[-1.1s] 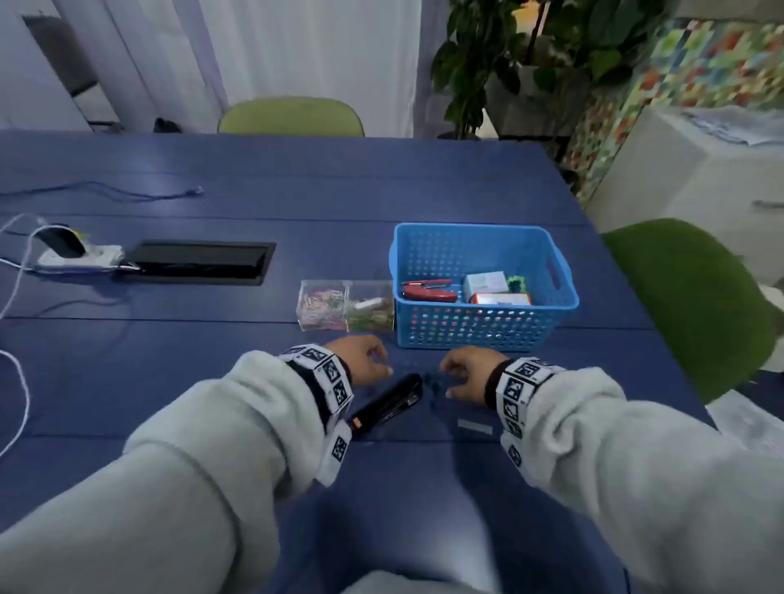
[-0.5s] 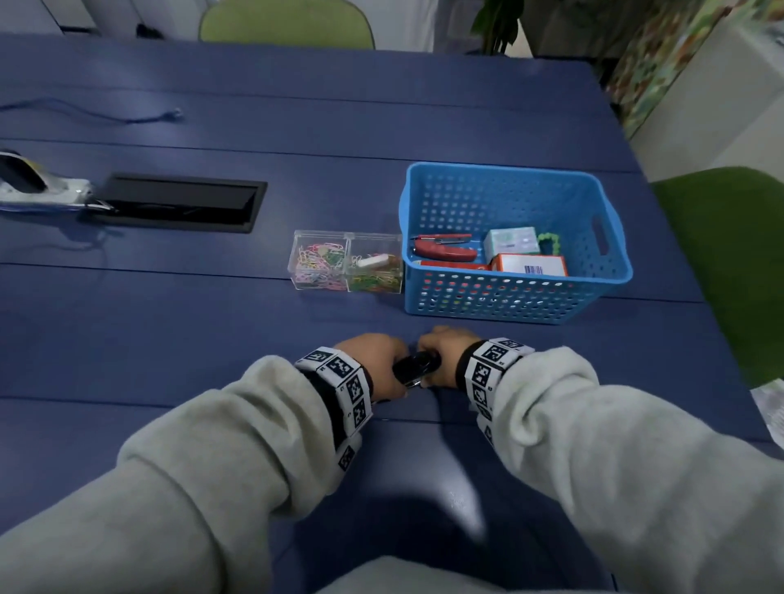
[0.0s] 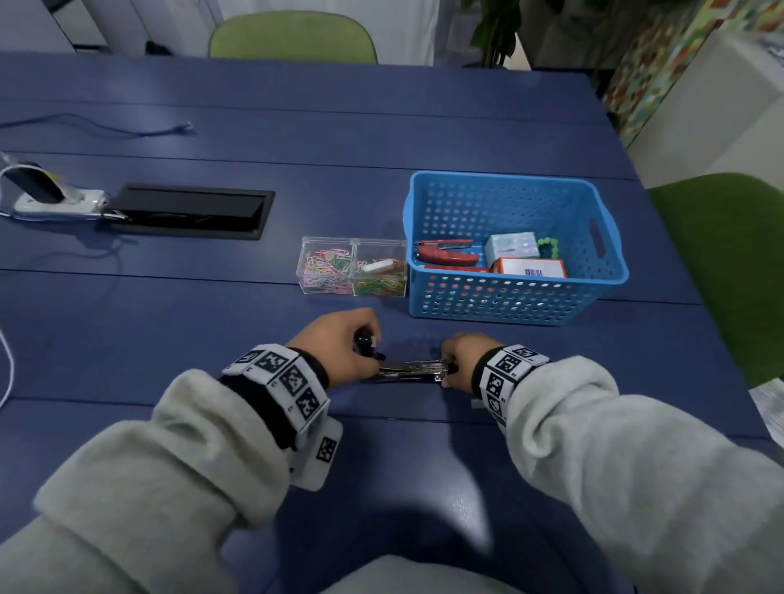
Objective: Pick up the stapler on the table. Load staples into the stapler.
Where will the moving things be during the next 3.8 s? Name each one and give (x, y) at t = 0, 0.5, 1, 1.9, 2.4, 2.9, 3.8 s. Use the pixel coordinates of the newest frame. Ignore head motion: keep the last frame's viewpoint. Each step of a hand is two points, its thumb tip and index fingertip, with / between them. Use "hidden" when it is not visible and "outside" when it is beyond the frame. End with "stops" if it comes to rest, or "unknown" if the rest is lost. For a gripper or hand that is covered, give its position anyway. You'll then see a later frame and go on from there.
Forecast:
strip of staples: hidden hidden (485, 403) (463, 358) (445, 356) (436, 360) (423, 366)
left hand: (375, 362)/(377, 344) (327, 383)/(339, 361) (365, 378)/(392, 354) (366, 380)/(393, 356) (365, 380)/(392, 356) (366, 381)/(393, 355) (327, 382)/(331, 357)
right hand: (442, 382)/(448, 366) (441, 384)/(450, 371) (485, 413)/(483, 385) (458, 365)/(456, 352) (439, 358)/(438, 345) (424, 371)/(428, 361) (441, 376)/(444, 365)

